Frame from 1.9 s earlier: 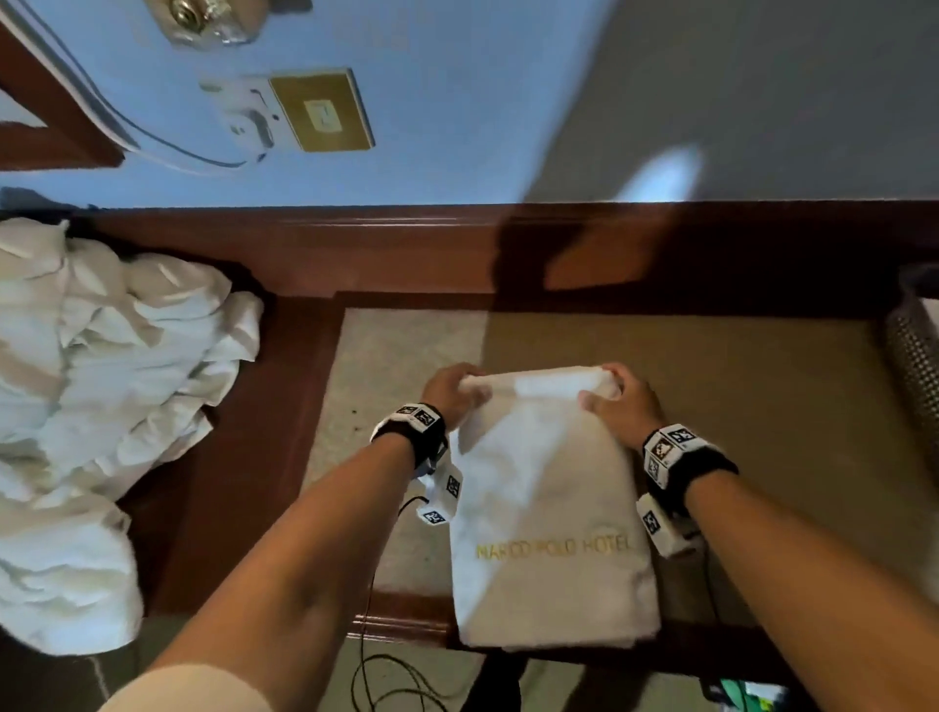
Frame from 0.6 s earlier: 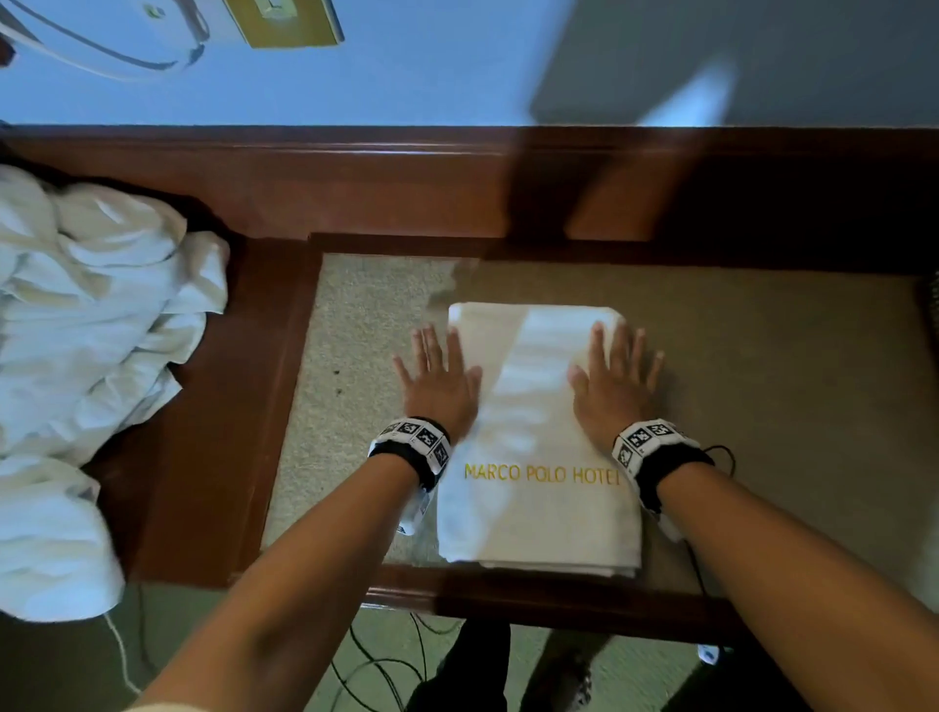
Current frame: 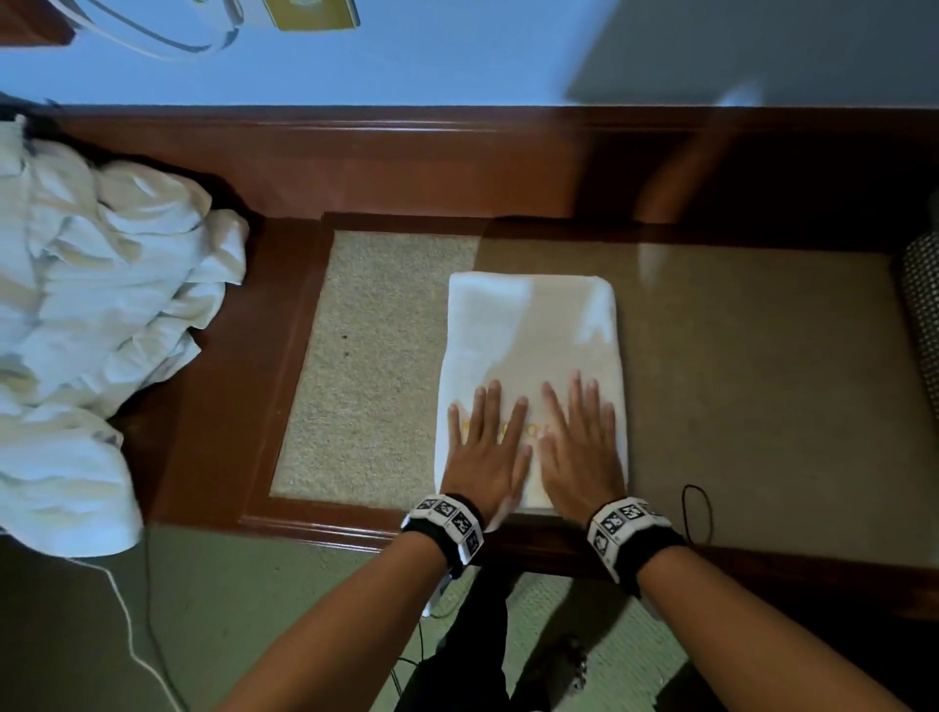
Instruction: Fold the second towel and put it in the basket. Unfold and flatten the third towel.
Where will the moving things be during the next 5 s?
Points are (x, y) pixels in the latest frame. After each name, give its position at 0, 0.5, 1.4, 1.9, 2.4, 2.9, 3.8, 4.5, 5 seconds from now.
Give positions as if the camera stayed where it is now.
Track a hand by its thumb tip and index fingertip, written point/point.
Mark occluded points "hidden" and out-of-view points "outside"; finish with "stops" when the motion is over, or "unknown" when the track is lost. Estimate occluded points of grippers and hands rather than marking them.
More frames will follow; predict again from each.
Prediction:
folded white towel with gold hotel lettering: (531, 388) (531, 395) (531, 393) (637, 330) outside outside outside hidden hidden
left hand: (524, 447)/(517, 400) (484, 418)/(463, 371) (506, 393)/(499, 348) (599, 316)/(598, 256) outside outside outside (567, 340)/(543, 331) (82, 395)/(86, 386)
right hand: (546, 436)/(551, 389) (576, 429)/(596, 385) (558, 396)/(571, 343) (681, 336)/(707, 271) outside outside outside (655, 286)/(624, 286) (155, 338)/(167, 341)

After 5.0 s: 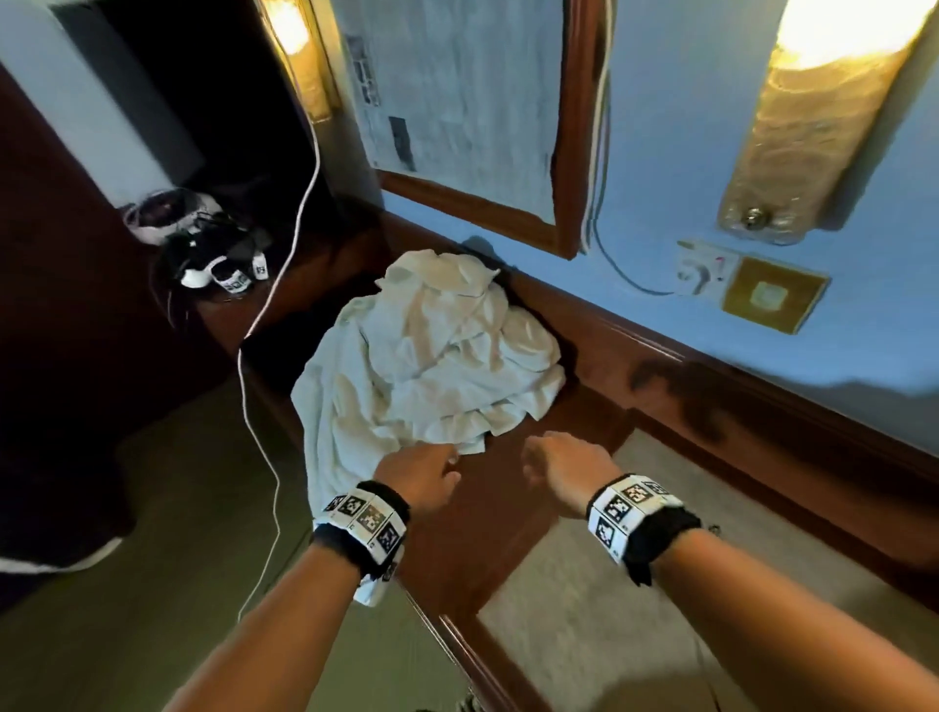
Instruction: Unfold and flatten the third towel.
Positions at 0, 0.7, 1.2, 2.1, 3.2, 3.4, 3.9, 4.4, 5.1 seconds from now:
loose white towel: (403, 374) (397, 361) (391, 336) (410, 328) (409, 308) (438, 307) (585, 393) outside outside
left hand: (459, 471)/(455, 460) (385, 310)/(385, 300) (362, 302)/(365, 262) (397, 244)/(404, 242) (403, 329)/(404, 282) (371, 319)/(371, 322) (574, 263)/(578, 269) outside outside
right hand: (530, 468)/(530, 472) (414, 308)/(414, 260) (406, 269)/(402, 274) (439, 269)/(435, 275) (408, 212)/(400, 214) (472, 227)/(458, 220) (727, 342)/(698, 345) outside outside

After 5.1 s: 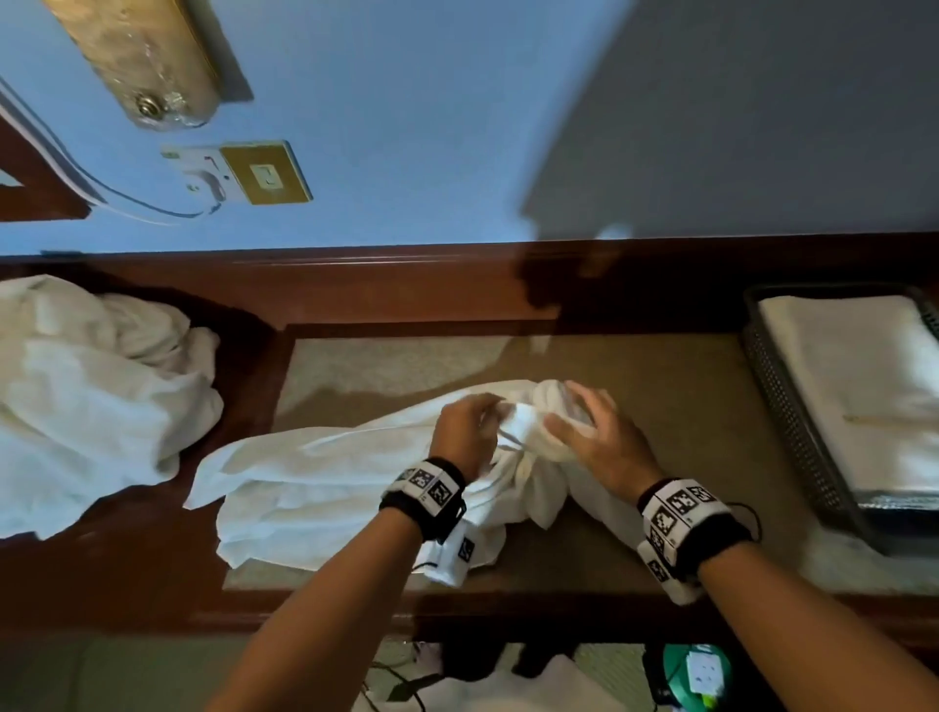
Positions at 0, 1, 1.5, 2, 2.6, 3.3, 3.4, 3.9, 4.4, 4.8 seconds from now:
loose white towel: (462, 473) (455, 477) (448, 484) (442, 469) (464, 464) (435, 460) (426, 463) (444, 431) (424, 443) (437, 451)
left hand: (503, 404)/(506, 409) (493, 356)/(497, 353) (473, 354)/(466, 340) (558, 434)/(534, 387) (454, 415)/(475, 397) (400, 410)/(421, 378) (420, 400)/(438, 369) (315, 439)/(330, 425) (333, 499)/(332, 501) (327, 553)/(334, 534)
right hand: (550, 415)/(562, 389) (516, 364)/(504, 357) (509, 406)/(515, 385) (582, 330)/(563, 346) (555, 387)/(603, 333) (497, 427)/(495, 359) (455, 423)/(452, 392) (519, 407)/(524, 365) (450, 391)/(433, 394) (406, 526)/(381, 473)

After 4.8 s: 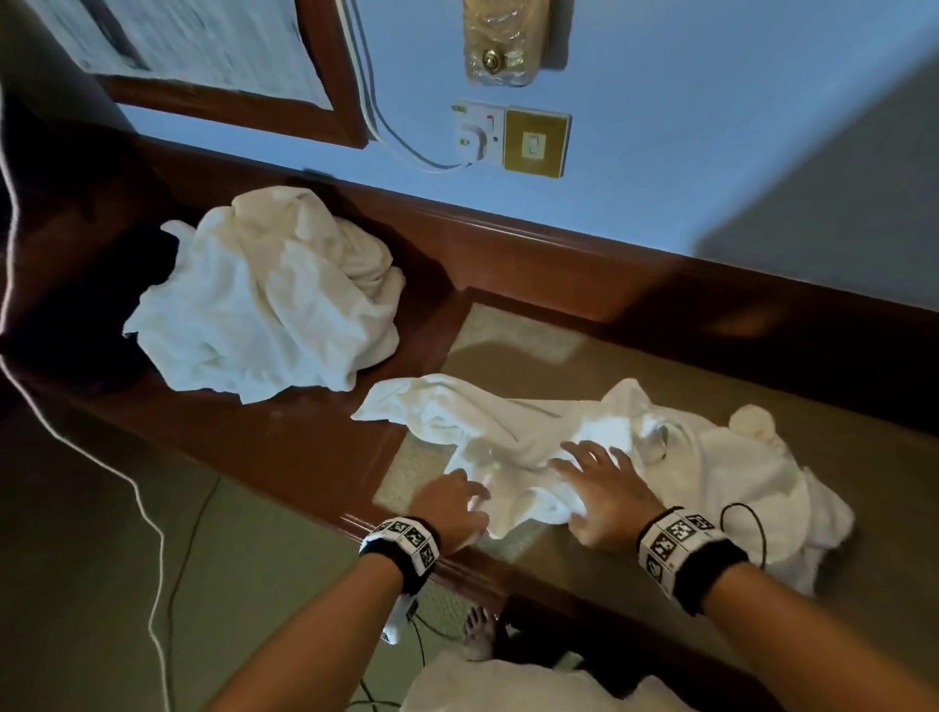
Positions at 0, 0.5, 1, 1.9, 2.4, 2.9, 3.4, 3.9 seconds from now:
loose white towel: (616, 458) (602, 464) (600, 450) (748, 475) (737, 468) (707, 458) (711, 412) (694, 412)
left hand: (484, 512)/(486, 496) (455, 505)/(452, 467) (519, 352)/(525, 355) (773, 404)/(777, 421) (759, 353)/(753, 360) (752, 337)/(743, 326) (729, 215)/(698, 233) (723, 254)/(695, 271)
right hand: (568, 518)/(551, 458) (533, 514)/(509, 474) (625, 483)/(612, 455) (862, 407)/(853, 408) (773, 370)/(765, 352) (775, 342)/(767, 331) (808, 419)/(833, 396) (757, 357)/(761, 367)

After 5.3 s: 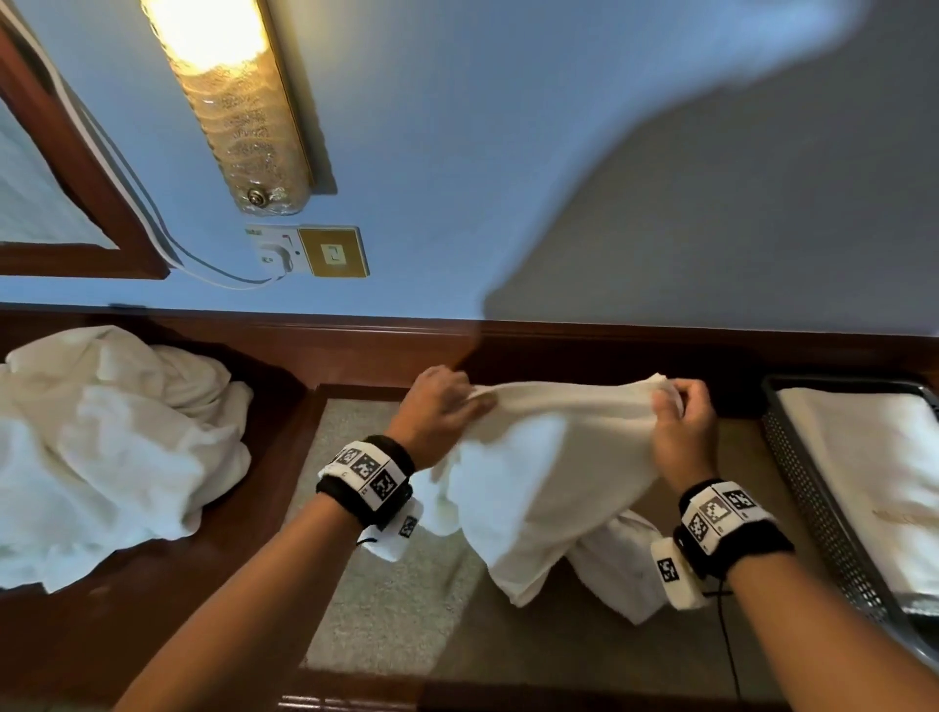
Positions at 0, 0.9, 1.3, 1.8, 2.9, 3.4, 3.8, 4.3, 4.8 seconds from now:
loose white towel: (550, 484) (545, 510) (557, 499) (532, 531) (543, 537) (533, 523) (524, 529) (534, 527) (537, 522)
left hand: (497, 390)/(474, 416) (495, 492)/(494, 472) (491, 509)/(483, 479) (511, 505)/(506, 466) (520, 481)/(505, 485) (487, 439)/(483, 450) (466, 440)/(469, 461) (487, 448)/(483, 458) (532, 512)/(500, 432)
right hand: (660, 390)/(663, 387) (613, 430)/(597, 414) (669, 405)/(658, 378) (530, 491)/(519, 460) (566, 466)/(549, 444) (554, 514)/(514, 474) (538, 501)/(524, 490) (529, 432)/(550, 455) (545, 414)/(553, 436)

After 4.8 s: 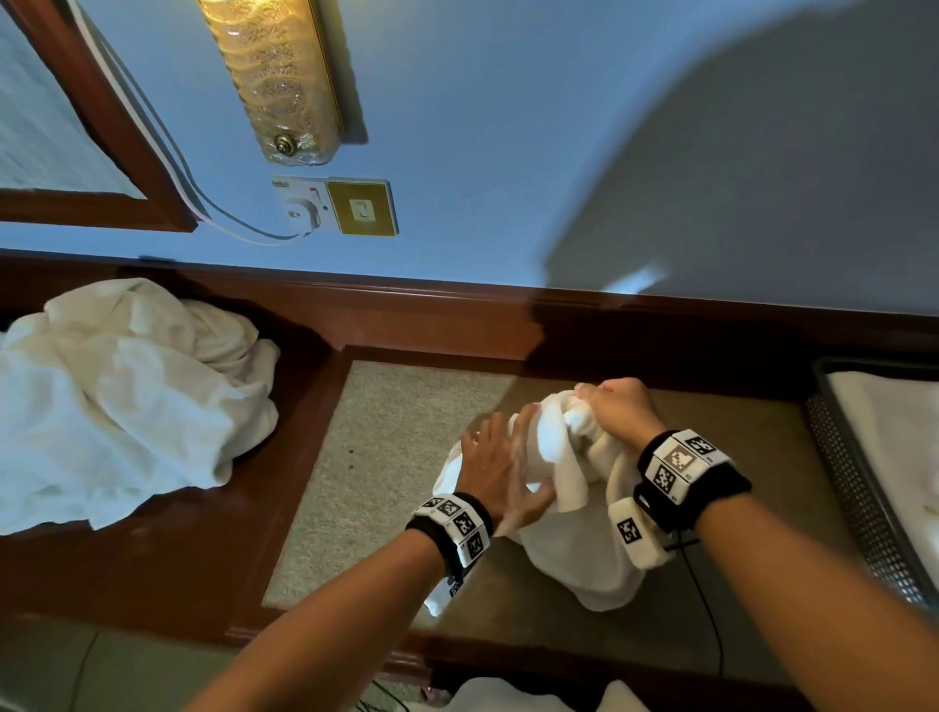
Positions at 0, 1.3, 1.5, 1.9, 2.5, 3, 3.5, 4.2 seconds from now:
loose white towel: (565, 496) (560, 514) (558, 515) (558, 513) (560, 495) (555, 500) (571, 498) (576, 506)
left hand: (560, 486)/(531, 403) (500, 487)/(510, 477) (499, 474)/(503, 473) (516, 446)/(525, 436) (523, 380)/(534, 381) (520, 405)/(517, 393) (536, 394)/(524, 399) (562, 414)/(553, 384)
right hand: (579, 387)/(586, 411) (571, 478)/(561, 470) (558, 478)/(553, 470) (560, 446)/(557, 445) (563, 419)/(557, 352) (555, 424)/(567, 421) (563, 422)/(568, 418) (566, 403)/(571, 401)

